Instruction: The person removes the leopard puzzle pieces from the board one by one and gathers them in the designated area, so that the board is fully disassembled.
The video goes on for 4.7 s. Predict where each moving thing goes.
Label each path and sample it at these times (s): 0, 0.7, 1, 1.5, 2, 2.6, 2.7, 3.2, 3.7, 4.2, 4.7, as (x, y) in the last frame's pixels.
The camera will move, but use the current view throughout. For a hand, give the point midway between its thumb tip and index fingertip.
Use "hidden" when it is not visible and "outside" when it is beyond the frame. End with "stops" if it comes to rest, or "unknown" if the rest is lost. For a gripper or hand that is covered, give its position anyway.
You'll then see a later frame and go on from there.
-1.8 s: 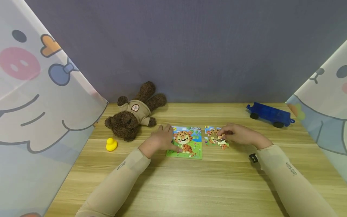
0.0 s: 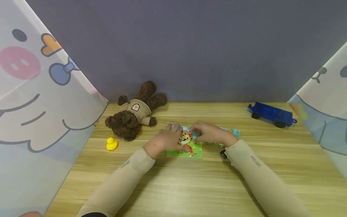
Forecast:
blue and green pond puzzle piece: (197, 140) (196, 139) (196, 139) (195, 140) (196, 140) (196, 140) (196, 140) (195, 142) (195, 141) (196, 141) (206, 138)
right hand: (192, 139) (190, 143) (190, 144) (191, 144) (191, 144) (191, 141) (191, 141) (192, 140) (192, 140) (191, 137) (204, 133)

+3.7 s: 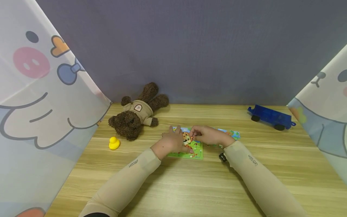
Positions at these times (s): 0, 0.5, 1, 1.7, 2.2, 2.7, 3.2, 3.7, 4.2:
blue and green pond puzzle piece: (196, 142) (197, 141) (207, 139) (235, 145) stops
left hand: (187, 145) (187, 144) (187, 143) (187, 143) (187, 143) (187, 143) (186, 139) (176, 139) (171, 143)
right hand: (192, 140) (192, 137) (205, 134) (234, 140) (236, 143) (236, 140) (224, 131) (191, 134) (175, 146)

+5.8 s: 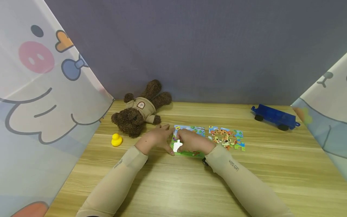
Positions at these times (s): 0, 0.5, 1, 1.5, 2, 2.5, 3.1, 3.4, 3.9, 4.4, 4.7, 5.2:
green flowery corner puzzle piece: (177, 146) (176, 146) (176, 145) (177, 146) (195, 138) (214, 142) (215, 152) (214, 152) stops
right hand: (178, 149) (177, 149) (177, 147) (177, 145) (197, 134) (216, 138) (217, 149) (217, 149) (215, 144) (204, 139) (197, 140) (187, 146)

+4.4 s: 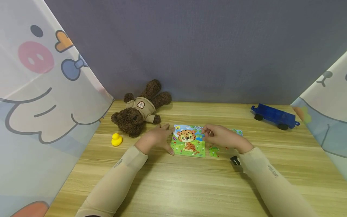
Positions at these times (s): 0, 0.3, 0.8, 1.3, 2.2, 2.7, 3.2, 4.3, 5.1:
leopard body puzzle piece: (189, 149) (189, 149) (189, 149) (189, 147) (188, 147) (188, 147) (189, 147) (190, 145) (222, 145)
right hand: (203, 139) (197, 140) (187, 146) (185, 150) (185, 151) (185, 151) (185, 151) (187, 142) (221, 142)

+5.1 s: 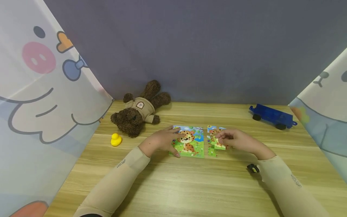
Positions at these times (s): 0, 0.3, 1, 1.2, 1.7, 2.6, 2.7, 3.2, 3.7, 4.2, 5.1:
leopard body puzzle piece: (220, 144) (228, 153) (227, 151) (228, 152) (224, 153) stops
right hand: (219, 142) (228, 151) (226, 153) (226, 152) (225, 146) (196, 146) (195, 148) stops

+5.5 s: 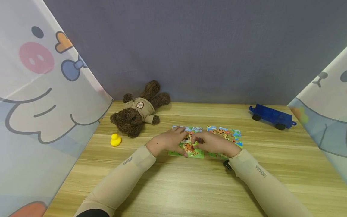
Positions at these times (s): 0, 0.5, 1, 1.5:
green corner puzzle piece with leopard tail: (197, 149) (198, 148) (216, 141) (235, 149)
right hand: (195, 148) (197, 144) (215, 137) (235, 146)

